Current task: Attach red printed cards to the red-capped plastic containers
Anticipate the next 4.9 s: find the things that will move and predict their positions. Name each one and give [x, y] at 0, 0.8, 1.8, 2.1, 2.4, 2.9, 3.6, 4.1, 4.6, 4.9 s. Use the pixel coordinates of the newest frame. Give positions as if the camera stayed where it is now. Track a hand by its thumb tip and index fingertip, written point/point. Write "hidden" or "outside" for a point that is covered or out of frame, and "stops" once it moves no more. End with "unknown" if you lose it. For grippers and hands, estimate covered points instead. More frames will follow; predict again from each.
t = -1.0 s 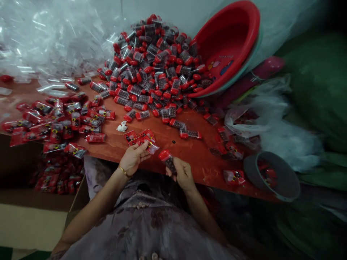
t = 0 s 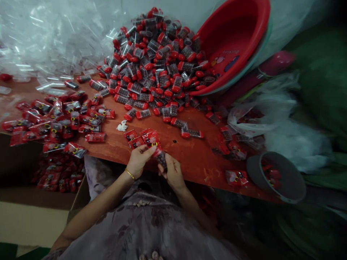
red printed card sleeve: [155, 145] [152, 143] [75, 148] hidden hidden hidden hidden hidden hidden hidden
red-capped plastic container: [185, 131] [185, 131] [183, 132] [175, 141] [173, 143] [171, 146] [175, 140] [174, 146] [173, 154] [171, 159]
red printed card sleeve: hidden hidden [148, 137] [148, 137] [150, 136] [151, 134] [156, 137] [153, 140] stops
left hand: [157, 148]/[156, 148] [160, 150]/[158, 155] [78, 154]/[88, 153] unknown
right hand: [167, 154]/[162, 167] [164, 155]/[159, 164] [175, 134]/[179, 129] [171, 145]/[177, 137] [169, 147]/[175, 139] [163, 143]/[164, 136] [165, 141]/[160, 141] [175, 150]/[173, 142] [172, 158]/[174, 148] [171, 163]/[170, 152]

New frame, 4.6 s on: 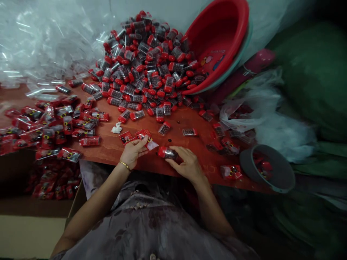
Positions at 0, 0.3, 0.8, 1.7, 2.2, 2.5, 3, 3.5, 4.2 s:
red-capped plastic container: [168, 153] [166, 158] [163, 154] [151, 146] hidden hidden hidden hidden hidden
red-capped plastic container: [190, 132] [190, 132] [190, 132] [190, 132] [186, 133] [171, 145] [171, 144] [175, 140] [176, 142]
red printed card sleeve: hidden hidden hidden hidden [144, 138] [147, 138] [146, 137] [151, 136] [151, 138]
left hand: [149, 137]/[146, 142] [151, 138]/[149, 143] [157, 144]/[152, 143] [155, 145]/[156, 147] [87, 119]/[99, 118] [148, 141]/[147, 135] [146, 135]/[148, 136] [152, 137]/[150, 136] [152, 134]/[147, 140]
right hand: [167, 157]/[168, 148] [165, 162]/[165, 151] [159, 156]/[161, 147] [152, 149]/[153, 151] [177, 136]/[182, 130] [166, 147]/[168, 141] [166, 147]/[165, 143] [155, 137]/[152, 142] [170, 141]/[180, 137]

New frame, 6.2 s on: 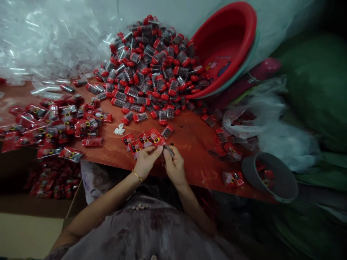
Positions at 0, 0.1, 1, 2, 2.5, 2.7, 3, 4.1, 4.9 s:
red-capped plastic container: [164, 148] [160, 148] [150, 142] hidden hidden hidden hidden hidden hidden
red printed card sleeve: [156, 138] [151, 141] [143, 142] hidden hidden hidden hidden hidden hidden
right hand: [165, 151]/[163, 152] [162, 152]/[159, 153] [150, 149]/[157, 150] [180, 129]/[184, 124] [206, 139]/[205, 138] [231, 149]/[229, 150] [226, 149]/[224, 150] [175, 155]/[173, 152] [152, 143]/[150, 150]

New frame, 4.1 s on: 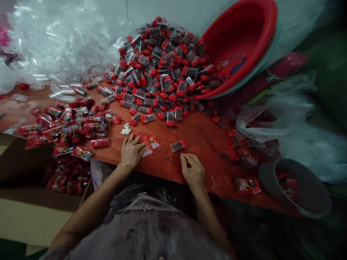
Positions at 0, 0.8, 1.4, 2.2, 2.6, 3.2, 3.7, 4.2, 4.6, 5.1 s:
red-capped plastic container: [178, 146] [178, 146] [174, 147] [180, 151] [176, 153] [176, 153] [161, 139] [173, 137] [179, 152] [180, 154]
left hand: [146, 147]/[147, 144] [154, 148]/[152, 145] [157, 144]/[153, 147] [153, 143]/[151, 147] [151, 143]/[151, 147] [148, 141]/[149, 145] [150, 141]/[150, 144] [142, 141]/[143, 145] [145, 142]/[144, 146] [145, 142]/[148, 145]
right hand: [183, 157]/[181, 154] [160, 145]/[157, 152] [170, 144]/[175, 139] [177, 154]/[183, 147] [182, 152]/[168, 144] [176, 157]/[176, 158] [168, 150]/[171, 138] [166, 138]/[172, 135] [187, 153]/[174, 145] [178, 159]/[178, 156]

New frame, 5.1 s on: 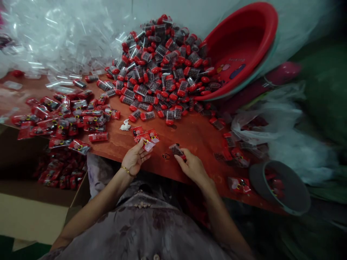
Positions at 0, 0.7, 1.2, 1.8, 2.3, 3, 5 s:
red-capped plastic container: [178, 152] [165, 156] [161, 156] [159, 157] [158, 152] [157, 148] hidden
red printed card sleeve: [147, 142] [151, 144] [153, 143] [155, 144] [154, 144] [154, 146] hidden
bunch of red packaged containers: [69, 119] [69, 119] [69, 119] [69, 119] [69, 119] [69, 119] [51, 122]
left hand: [144, 138]/[147, 141] [149, 140]/[151, 146] [151, 141]/[152, 147] [157, 145]/[157, 149] [159, 145]/[156, 149] [163, 151]/[159, 157] [70, 146]/[63, 140]
right hand: [176, 156]/[175, 153] [165, 157]/[161, 159] [161, 158]/[158, 159] [159, 157]/[158, 161] [160, 157]/[161, 154] [162, 152]/[163, 154] [90, 143]/[82, 113]

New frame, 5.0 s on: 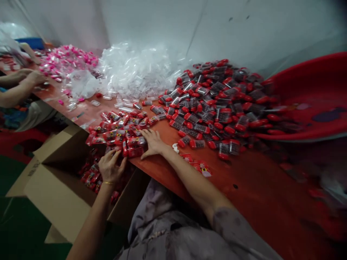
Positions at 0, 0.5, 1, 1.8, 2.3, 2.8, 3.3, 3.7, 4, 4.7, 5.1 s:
bunch of red packaged containers: [124, 135] [123, 124] [131, 112] [118, 152] hidden hidden hidden hidden hidden hidden hidden
handful of red-capped containers: [157, 113] [157, 113] [157, 113] [157, 113] [151, 104] [170, 106] [185, 115] [193, 132] [218, 142] [248, 161] [256, 171]
right hand: [141, 159]/[139, 130] [115, 158]/[115, 139] [139, 126]/[145, 116] [114, 179]/[115, 163] [136, 105]/[139, 100] [158, 113]/[159, 109] [179, 121]/[175, 121] [184, 144]/[181, 139] [202, 150]/[196, 148] [228, 163]/[224, 159] [221, 187]/[215, 183]

